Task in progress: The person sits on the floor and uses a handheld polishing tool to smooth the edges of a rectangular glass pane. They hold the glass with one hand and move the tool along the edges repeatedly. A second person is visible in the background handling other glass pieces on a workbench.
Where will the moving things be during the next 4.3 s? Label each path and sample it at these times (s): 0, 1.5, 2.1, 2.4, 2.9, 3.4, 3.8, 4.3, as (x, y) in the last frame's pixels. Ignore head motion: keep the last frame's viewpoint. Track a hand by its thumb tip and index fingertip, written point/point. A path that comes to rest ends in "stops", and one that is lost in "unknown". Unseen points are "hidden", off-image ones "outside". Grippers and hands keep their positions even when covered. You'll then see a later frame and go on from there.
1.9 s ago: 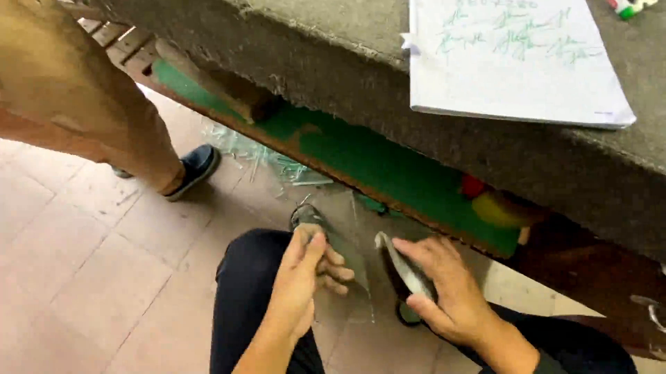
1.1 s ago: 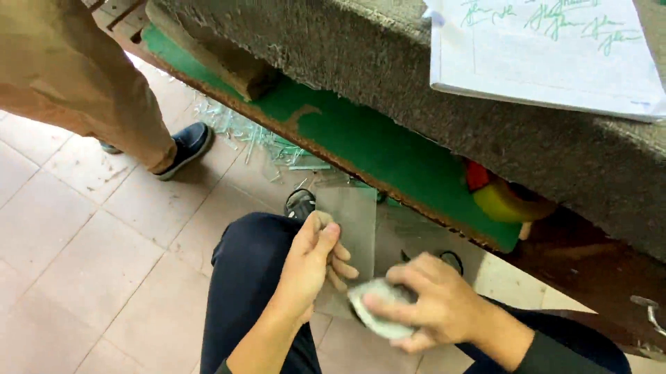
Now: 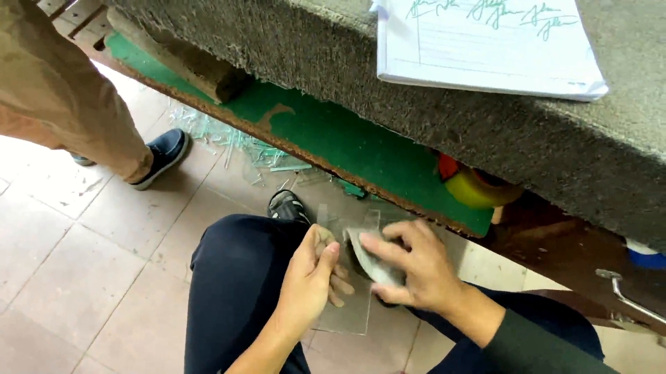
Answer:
small rectangular clear glass pane: (344, 270) (337, 276) (334, 256) (329, 240) (354, 242) (344, 232) (344, 233) (360, 249)
half-round gray polishing stone: (373, 260) (374, 300) (357, 272) (426, 207) (428, 212) (426, 213) (398, 240) (412, 220)
left hand: (337, 242)/(336, 254) (333, 236)/(332, 258) (331, 242)/(327, 260) (324, 214)/(320, 242) (353, 219)/(351, 234) (335, 210)/(323, 228) (345, 208)/(331, 226) (370, 221)/(351, 241)
right hand: (370, 285)/(365, 240) (389, 343)/(363, 293) (357, 280)/(342, 247) (439, 192)/(427, 176) (454, 188)/(444, 190) (452, 188)/(439, 191) (414, 207)/(372, 215) (433, 197)/(391, 196)

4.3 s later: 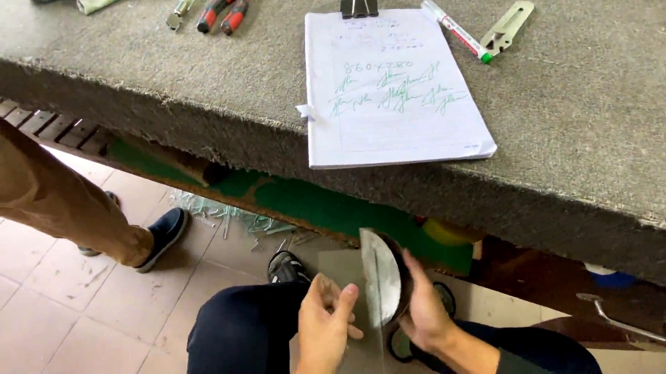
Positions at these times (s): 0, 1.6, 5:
small rectangular clear glass pane: (348, 312) (301, 293) (317, 290)
half-round gray polishing stone: (384, 277) (551, 159) (544, 140)
left hand: (353, 282)/(338, 305) (310, 270)/(301, 290) (318, 275)/(307, 294)
right hand: (405, 251)/(370, 254) (379, 150)/(366, 144) (566, 153)/(559, 100)

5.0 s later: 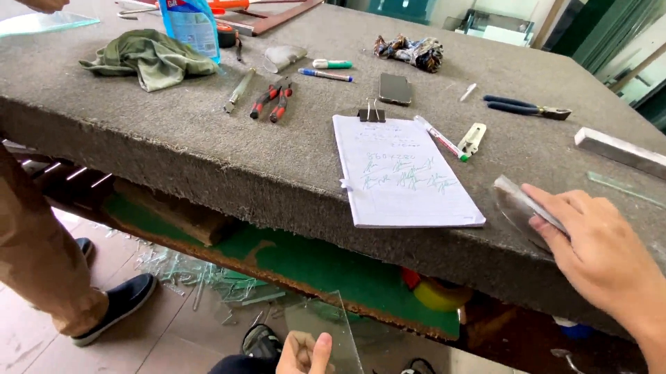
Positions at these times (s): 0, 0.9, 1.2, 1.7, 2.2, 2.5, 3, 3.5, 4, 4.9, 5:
small rectangular clear glass pane: (325, 348) (327, 360) (333, 358) (321, 352) (344, 363) (346, 367) (295, 310) (297, 313) stops
half-round gray polishing stone: (527, 211) (356, 331) (362, 307) (368, 350) (380, 311) (379, 306) (367, 349) (353, 354) (355, 364) (375, 330) (374, 330)
left hand: (326, 331)/(314, 353) (329, 332)/(322, 353) (334, 334)/(325, 356) (322, 327)/(312, 348) (339, 333)/(332, 354) (343, 336)/(336, 359) (285, 312)/(279, 298) (290, 318)/(280, 300) (295, 319)/(288, 304) stops
right hand: (537, 222)/(526, 186) (360, 355)/(348, 308) (365, 321)/(355, 285) outside/(356, 329) (381, 327)/(370, 291) (380, 321)/(370, 285) outside/(371, 330) outside/(349, 335) outside/(342, 343) (365, 350)/(369, 306) (363, 352)/(368, 306)

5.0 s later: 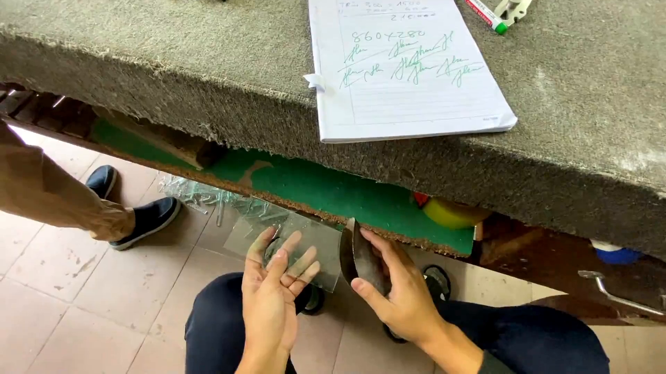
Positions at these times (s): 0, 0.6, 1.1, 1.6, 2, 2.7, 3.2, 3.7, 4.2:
half-round gray polishing stone: (362, 261) (362, 262) (362, 261) (350, 294) (356, 276) (354, 276) (368, 268) (367, 262) (369, 255)
right hand: (354, 279)/(364, 232) (355, 278)/(364, 232) (355, 278)/(364, 232) (340, 319)/(337, 265) (351, 300)/(352, 248) (348, 299)/(348, 249) (389, 250)/(353, 246) (395, 247)/(355, 242) (396, 238)/(355, 237)

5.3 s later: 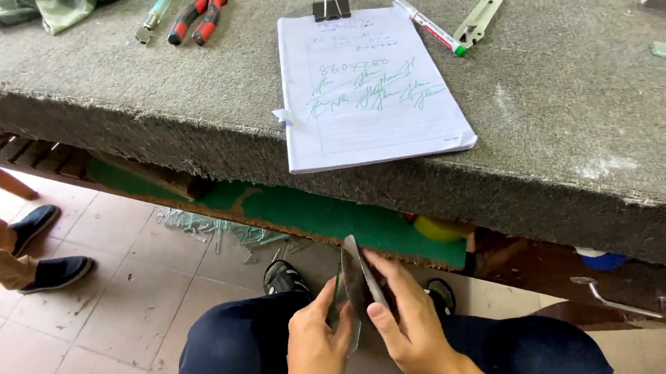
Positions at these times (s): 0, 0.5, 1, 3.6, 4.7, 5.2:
half-round gray polishing stone: (360, 283) (371, 271) (357, 283) (376, 259) stops
left hand: (350, 306)/(345, 277) (344, 304)/(338, 282) (347, 314)/(354, 288) unknown
right hand: (373, 302)/(368, 254) (373, 275)/(373, 238) (356, 302)/(360, 258) (372, 266)/(383, 236) (370, 270)/(381, 239) (367, 270)/(378, 237)

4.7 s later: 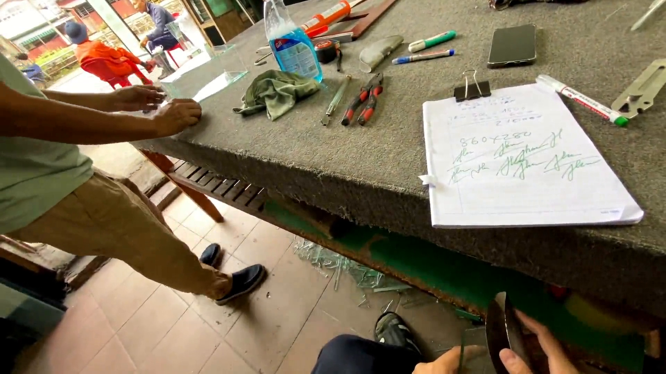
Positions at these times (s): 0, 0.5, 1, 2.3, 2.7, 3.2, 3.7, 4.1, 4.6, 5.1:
small rectangular clear glass pane: hidden hidden hidden (439, 319) (420, 310) (420, 311) (424, 315) (432, 316) (434, 321) (426, 315)
half-round gray polishing stone: (507, 335) (504, 334) (504, 337) (554, 342) (493, 363) (497, 348) (492, 357) (544, 344) (517, 351) (510, 360)
right hand: (499, 340)/(514, 308) (495, 338)/(510, 306) (496, 345)/(509, 308) (560, 339)/(558, 303) (498, 373)/(487, 327) (497, 352)/(491, 317) (500, 367)/(488, 323) (546, 334)/(541, 310) (513, 349)/(505, 317) (513, 357)/(498, 323)

